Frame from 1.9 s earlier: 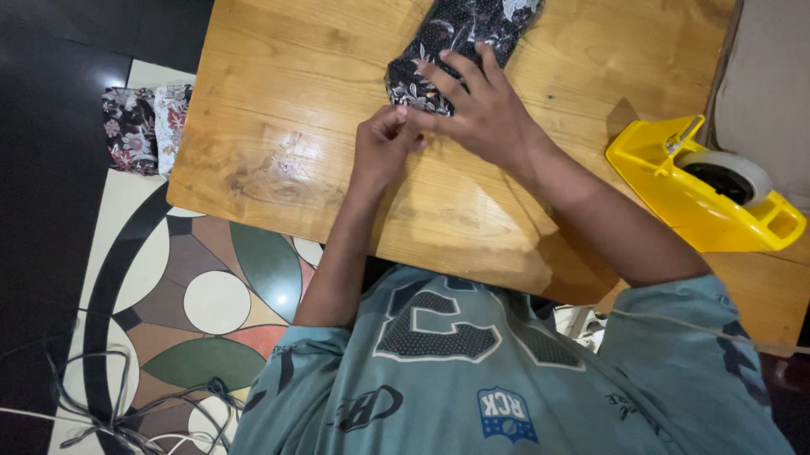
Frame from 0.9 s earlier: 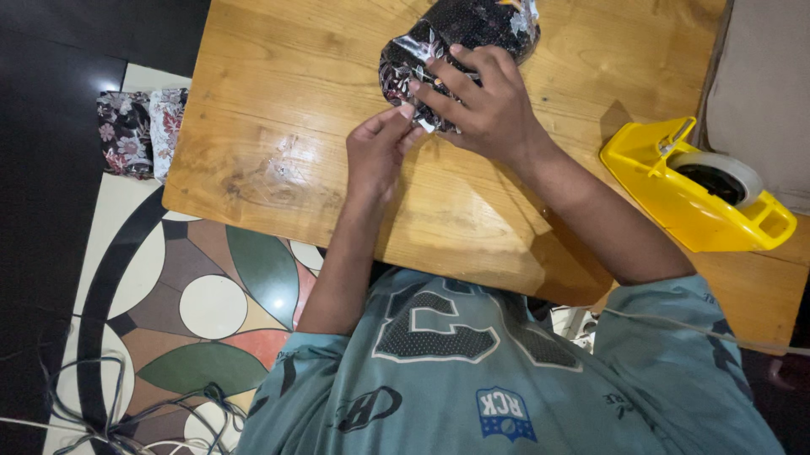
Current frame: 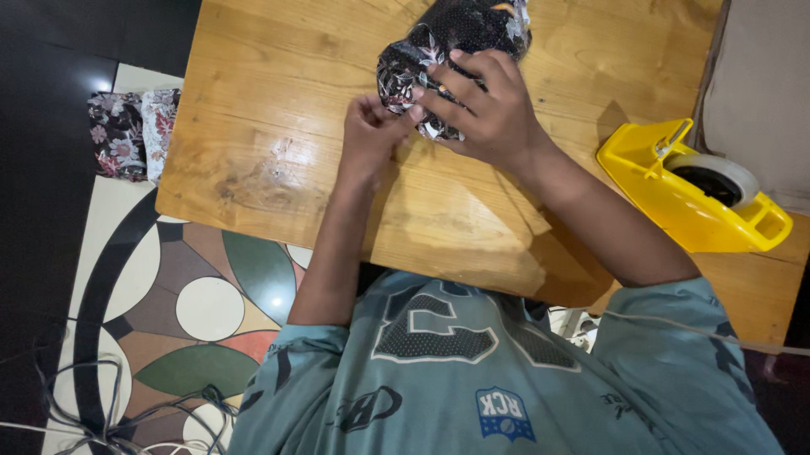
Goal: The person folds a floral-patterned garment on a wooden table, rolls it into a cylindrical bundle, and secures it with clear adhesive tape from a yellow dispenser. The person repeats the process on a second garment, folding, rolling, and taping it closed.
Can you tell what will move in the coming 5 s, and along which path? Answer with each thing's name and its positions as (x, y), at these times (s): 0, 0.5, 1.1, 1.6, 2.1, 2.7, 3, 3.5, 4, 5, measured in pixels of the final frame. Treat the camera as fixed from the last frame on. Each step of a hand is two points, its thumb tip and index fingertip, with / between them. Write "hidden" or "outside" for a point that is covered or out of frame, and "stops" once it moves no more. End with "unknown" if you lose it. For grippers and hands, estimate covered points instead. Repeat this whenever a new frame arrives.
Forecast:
strip of clear tape: hidden hidden hidden hidden hidden hidden (561, 130) (607, 120) (614, 119) hidden
left hand: (415, 110)/(384, 93) (427, 112)/(412, 66) (419, 124)/(408, 57) (396, 130)/(378, 55) (394, 137)/(372, 70) (411, 117)/(416, 84) (531, 137)/(557, 112) (578, 133)/(605, 113) (596, 116)/(627, 108) (365, 117)/(365, 110)
right hand: (426, 128)/(418, 92) (432, 128)/(422, 95) (432, 128)/(426, 94) (441, 125)/(418, 93) (434, 123)/(413, 98) (478, 128)/(470, 93) (585, 141)/(601, 95) (606, 152)/(629, 106) (603, 147)/(627, 101) (413, 143)/(431, 74)

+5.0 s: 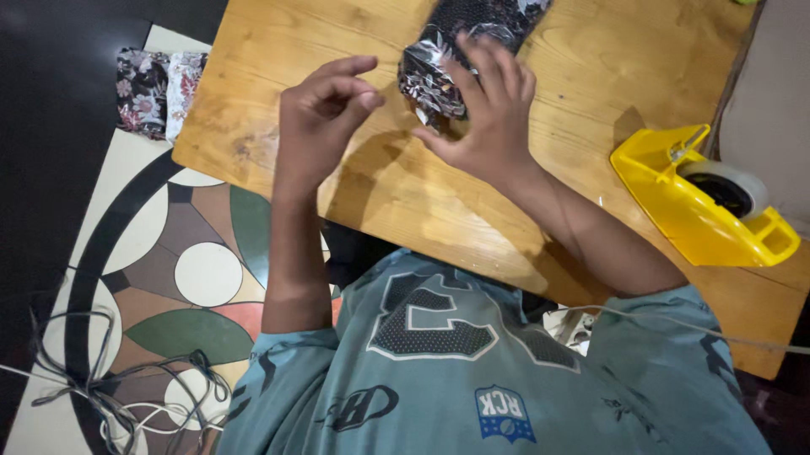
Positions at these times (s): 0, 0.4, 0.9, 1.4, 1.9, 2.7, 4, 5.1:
black floral wrapped bundle: (468, 51) (467, 36) (475, 37) (471, 33) (461, 36) (446, 44) (447, 42) (473, 39)
left hand: (372, 97)/(372, 90) (398, 102)/(398, 102) (404, 91)/(399, 87) (429, 96)/(429, 61) (437, 81)/(427, 76) (428, 76)/(410, 79) (427, 92)/(410, 59) (430, 95)/(416, 43)
right hand: (419, 128)/(442, 58) (431, 104)/(435, 46) (463, 68)/(474, 2) (461, 53)/(466, 10) (454, 59)/(461, 12) (437, 77)/(443, 19) (442, 67)/(449, 24) (433, 104)/(446, 35)

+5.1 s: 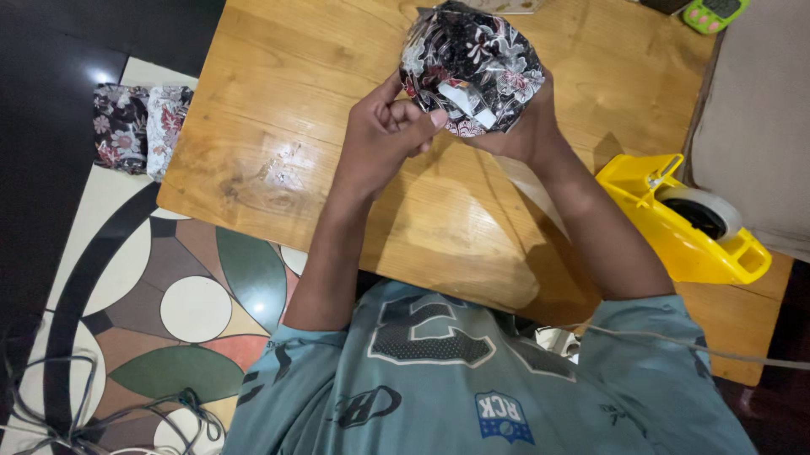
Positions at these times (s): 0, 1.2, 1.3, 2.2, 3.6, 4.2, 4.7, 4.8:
black floral wrapped bundle: (471, 70) (480, 89) (491, 86) (549, 82) (545, 117) (558, 121) (544, 123) (534, 121)
left hand: (441, 119)/(426, 72) (440, 160)/(469, 82) (444, 154)/(477, 81) (456, 107)/(488, 57) (449, 127)/(457, 72) (448, 124)/(449, 122) (447, 121)/(456, 104) (449, 124)/(458, 98)
right hand: (442, 126)/(456, 66) (542, 49)/(464, 48) (550, 56)/(481, 42) (551, 145)/(554, 88) (561, 176)/(568, 67) (597, 169)/(581, 78) (567, 173)/(572, 78) (548, 170)/(563, 75)

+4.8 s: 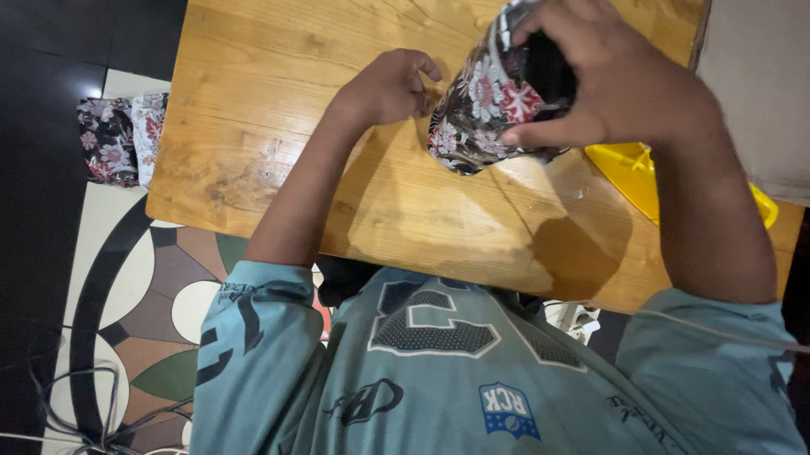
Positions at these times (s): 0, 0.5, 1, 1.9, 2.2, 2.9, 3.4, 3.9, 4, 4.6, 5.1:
black floral wrapped bundle: (499, 94) (465, 96) (462, 94) (464, 95) (464, 97) (464, 102) (460, 108) (454, 109) (458, 110) (447, 116) (483, 113)
left hand: (425, 107)/(432, 80) (415, 111)/(424, 73) (425, 118)/(416, 126) (425, 87)/(410, 98) (424, 102)/(406, 113) (404, 126)/(403, 126) (408, 132)/(397, 135) (421, 126)/(403, 118) (420, 126)/(404, 119) (358, 34)/(369, 42) (393, 97)/(399, 98)
right hand: (520, 144)/(524, 40) (451, 142)/(466, 3) (445, 139)/(455, 8) (457, 136)/(464, 15) (462, 138)/(463, 23) (464, 141)/(455, 33) (460, 148)/(450, 38) (461, 148)/(450, 40) (466, 147)/(453, 43) (458, 148)/(443, 55) (490, 142)/(486, 34)

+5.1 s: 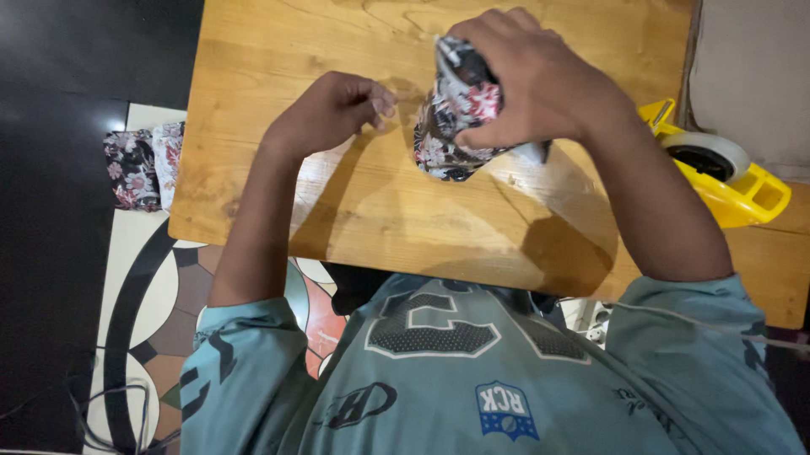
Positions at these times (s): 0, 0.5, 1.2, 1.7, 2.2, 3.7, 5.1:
black floral wrapped bundle: (466, 111) (509, 105) (479, 95) (472, 80) stops
strip of clear tape: (400, 99) (408, 109) (379, 105) (497, 136) (540, 144) (697, 222) (773, 255)
left hand: (381, 105)/(388, 106) (387, 108)/(401, 104) (363, 108)/(370, 90) (483, 132)/(495, 122) (522, 141)/(531, 129) (673, 220)/(700, 211) (794, 253)/outside
right hand: (473, 139)/(458, 37) (533, 141)/(557, 30) (503, 118)/(585, 14) (513, 151)/(519, 102) (556, 153)/(561, 150) (679, 249)/(720, 221) (728, 255)/(736, 252)

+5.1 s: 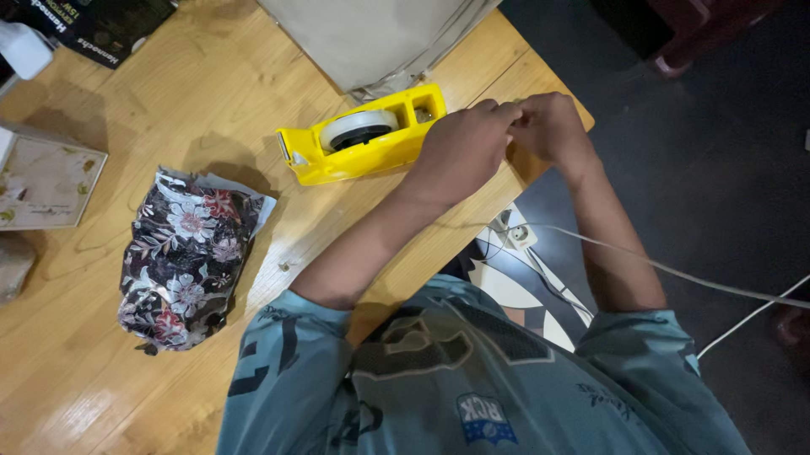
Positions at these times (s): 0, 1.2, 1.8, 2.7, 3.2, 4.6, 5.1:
strip of clear tape: hidden hidden hidden (316, 133) (279, 145) (266, 169) (255, 171)
left hand: (503, 137)/(518, 112) (271, 179)/(255, 142) (320, 166)/(310, 126) (321, 163)/(303, 115) (312, 151)/(255, 92) (251, 164)/(212, 141) (241, 170)/(194, 150)
right hand: (508, 130)/(511, 120) (361, 170)/(337, 124) (361, 155)/(355, 133) (343, 145)/(333, 122) (282, 152)/(275, 114) (309, 176)/(304, 165) (291, 175)/(284, 164)

